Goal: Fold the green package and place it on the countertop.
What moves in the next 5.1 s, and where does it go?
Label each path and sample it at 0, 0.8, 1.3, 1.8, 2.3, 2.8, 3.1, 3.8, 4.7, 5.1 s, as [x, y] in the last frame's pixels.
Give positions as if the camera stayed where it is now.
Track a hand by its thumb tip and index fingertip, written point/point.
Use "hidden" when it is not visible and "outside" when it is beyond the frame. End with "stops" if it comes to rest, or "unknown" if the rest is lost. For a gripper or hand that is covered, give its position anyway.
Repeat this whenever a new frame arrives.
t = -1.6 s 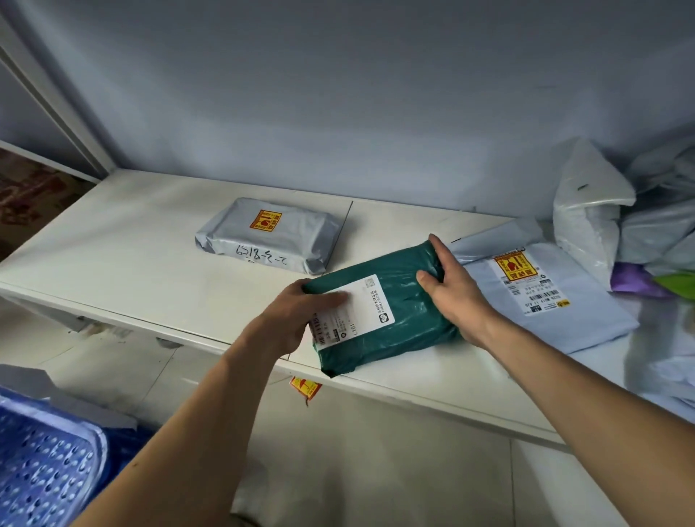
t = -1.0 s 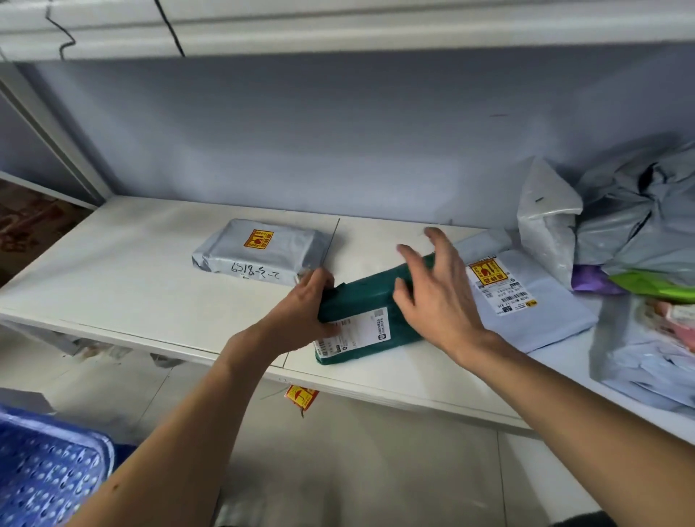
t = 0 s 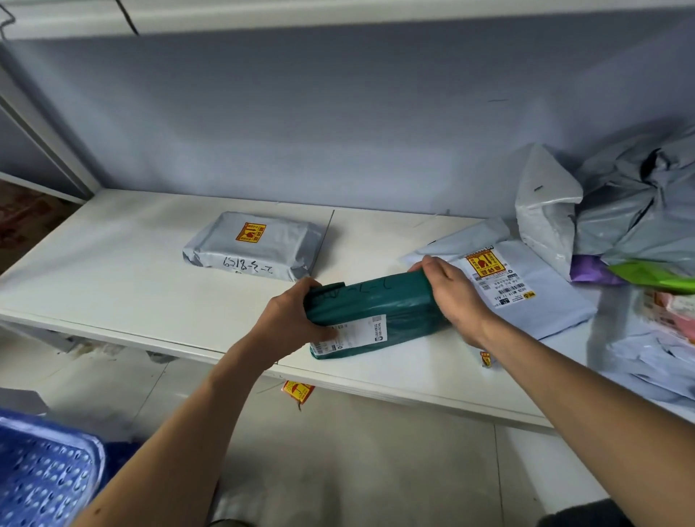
green plastic mailer package: [375, 313] [368, 303] [334, 307] [347, 319] [350, 315] [347, 304] [346, 300] [351, 314] [322, 314] [299, 318]
left hand: [334, 332]/[326, 295] [332, 308]/[322, 289] [307, 305]/[317, 317] [319, 315]/[330, 332] [316, 318]/[324, 339] [302, 292]/[297, 289] [300, 285]/[298, 280] [307, 291]/[305, 306] [285, 298]/[267, 307] [278, 305]/[267, 303]
right hand: [428, 256]/[410, 275] [435, 267]/[408, 278] [345, 266]/[356, 245] [334, 300]/[334, 280] [414, 231]/[400, 242] [386, 275]/[375, 262] [380, 259]/[380, 264] [392, 275]/[386, 290] [353, 290]/[378, 296] [329, 307]/[352, 305]

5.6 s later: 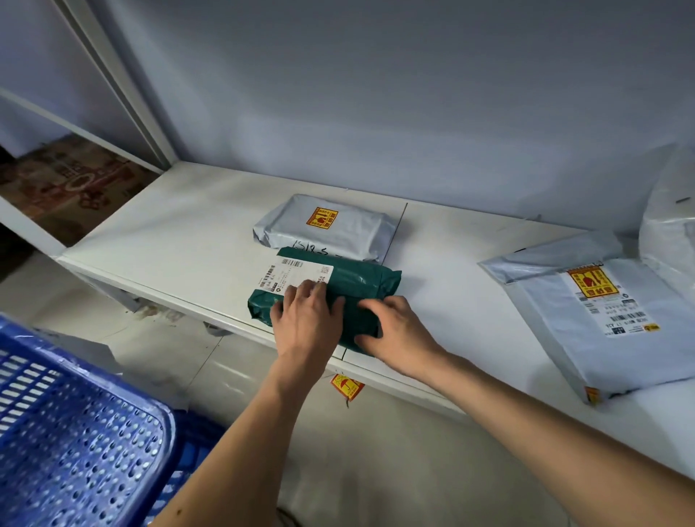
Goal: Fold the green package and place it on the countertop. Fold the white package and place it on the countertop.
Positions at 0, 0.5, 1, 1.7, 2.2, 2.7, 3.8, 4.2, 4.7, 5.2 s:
green plastic mailer package: [328, 293] [319, 292] [305, 284] [284, 281] stops
flat white mailer package with shipping label: [610, 315] [610, 315] [610, 315] [610, 315] [584, 318] [508, 294] [469, 281] [467, 280] [464, 275] [462, 300]
left hand: [339, 294]/[324, 289] [263, 259]/[266, 277] [276, 262]/[259, 248] [537, 333]/[504, 319] [556, 302]/[544, 308] [477, 291]/[470, 263] [443, 267]/[437, 259] [439, 262]/[439, 255] [431, 235]/[429, 245] [403, 257]/[397, 232]
right hand: [355, 337]/[360, 301] [333, 327]/[339, 292] [324, 329]/[324, 293] [538, 327]/[543, 305] [637, 311]/[665, 307] [554, 310]/[584, 295] [530, 262]/[530, 244] [532, 260]/[525, 245] [551, 223]/[528, 238] [550, 255]/[554, 218]

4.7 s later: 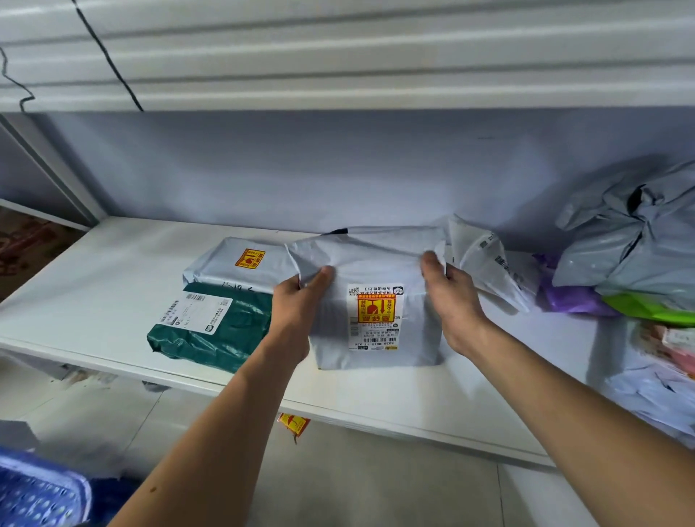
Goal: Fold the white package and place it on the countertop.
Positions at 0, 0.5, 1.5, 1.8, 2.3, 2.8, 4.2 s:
flat white mailer package with shipping label: [374, 301] [377, 323] [378, 328] [377, 324] [367, 334] [392, 354] [399, 357]
left hand: [332, 271]/[332, 280] [313, 292]/[309, 270] [339, 277]/[342, 297] [342, 318]/[336, 301] [309, 281]/[310, 311] [333, 317]/[306, 311] [437, 315]/[433, 300]
right hand: [426, 251]/[416, 264] [432, 277]/[433, 246] [444, 272]/[433, 294] [441, 267]/[431, 287] [396, 287]/[394, 297] [401, 295]/[404, 284] [410, 343]/[426, 306]

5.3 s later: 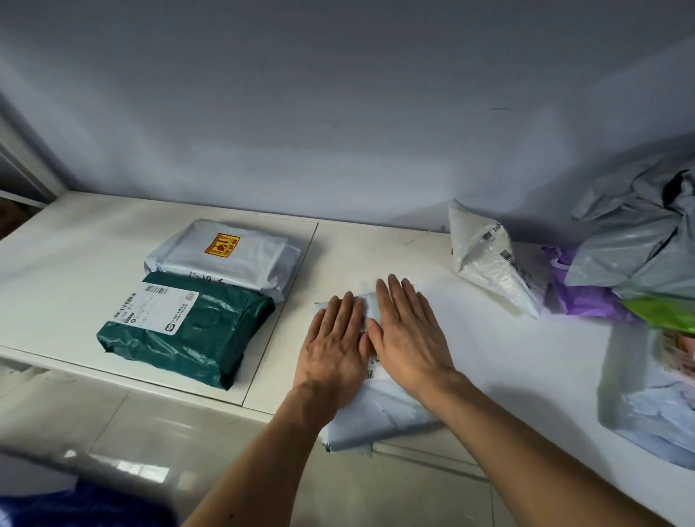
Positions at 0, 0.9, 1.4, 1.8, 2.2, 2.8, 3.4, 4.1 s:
flat white mailer package with shipping label: [376, 369] [379, 373] [378, 373] [373, 371] [373, 369] [374, 368] [378, 325] [405, 319]
left hand: [368, 333]/[360, 293] [395, 327]/[388, 293] [360, 347]/[336, 306] [359, 336]/[339, 300] [369, 364]/[362, 319] [359, 357]/[326, 316] [355, 311]/[344, 292] [318, 328]/[315, 300]
right hand: [372, 318]/[385, 288] [378, 336]/[389, 289] [374, 321]/[379, 291] [386, 366]/[399, 335] [381, 358]/[385, 329] [383, 349]/[385, 318] [414, 280]/[430, 268] [263, 295]/[286, 258]

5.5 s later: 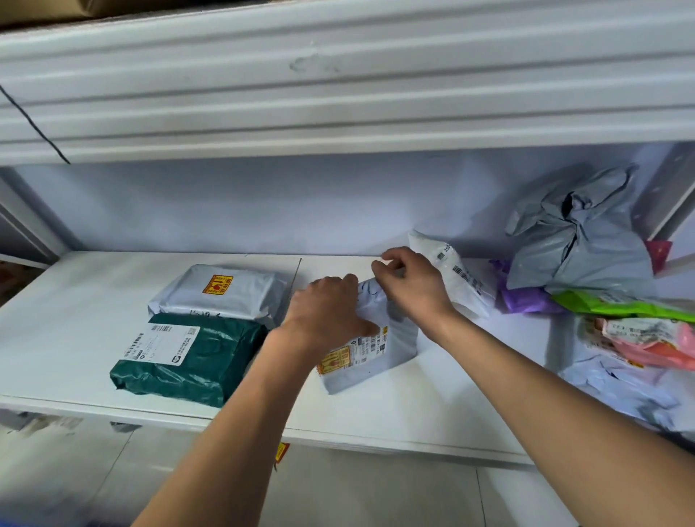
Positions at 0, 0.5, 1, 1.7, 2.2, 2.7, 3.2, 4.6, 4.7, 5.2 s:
flat white mailer package with shipping label: [367, 337] [366, 322] [345, 348] [359, 351] [355, 350] [356, 352] [349, 349] [369, 343] [373, 345] [364, 345]
left hand: [376, 322]/[350, 299] [348, 321]/[336, 311] [322, 371]/[325, 337] [333, 320]/[323, 327] [299, 307]/[315, 310] [294, 352]/[313, 342] [296, 367]/[310, 362] [327, 279]/[336, 281] [337, 276]/[348, 274] [321, 305]/[321, 328]
right hand: [374, 262]/[379, 258] [388, 253]/[390, 276] [341, 307]/[355, 316] [340, 295]/[347, 310] [403, 282]/[384, 281] [419, 325]/[396, 331] [421, 316]/[396, 328] [374, 259]/[374, 273] [377, 271]/[370, 280] [381, 258]/[374, 266]

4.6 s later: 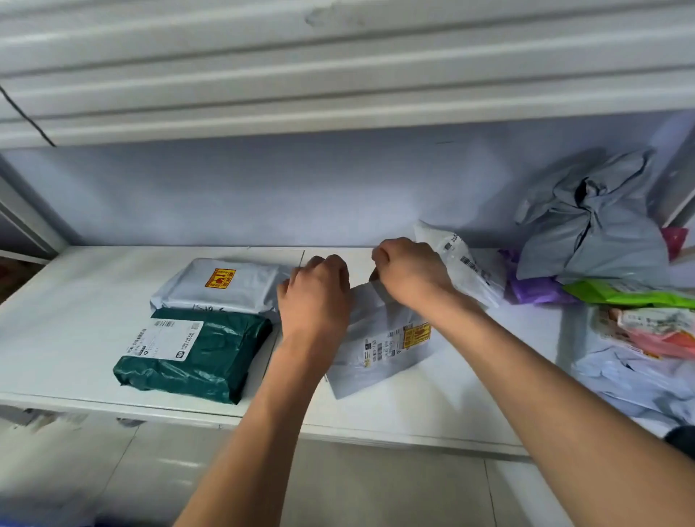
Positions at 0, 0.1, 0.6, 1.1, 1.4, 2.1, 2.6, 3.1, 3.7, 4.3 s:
flat white mailer package with shipping label: [377, 337] [381, 338] [372, 338] [366, 322] [367, 350] [369, 358] [391, 383] [390, 381] [368, 363] [367, 363]
left hand: [333, 271]/[342, 273] [344, 268]/[354, 266] [328, 298]/[327, 321] [355, 318]/[354, 312] [350, 382]/[349, 345] [380, 344]/[334, 315] [395, 364]/[350, 319] [390, 370]/[367, 325] [362, 356]/[342, 322] [370, 366]/[354, 321]
right hand: [382, 250]/[381, 265] [384, 262]/[377, 272] [388, 249]/[381, 257] [393, 272]/[388, 280] [388, 347]/[383, 352] [404, 323]/[398, 323] [377, 322]/[398, 302] [357, 341]/[369, 311] [359, 347]/[376, 337] [344, 339]/[362, 320]

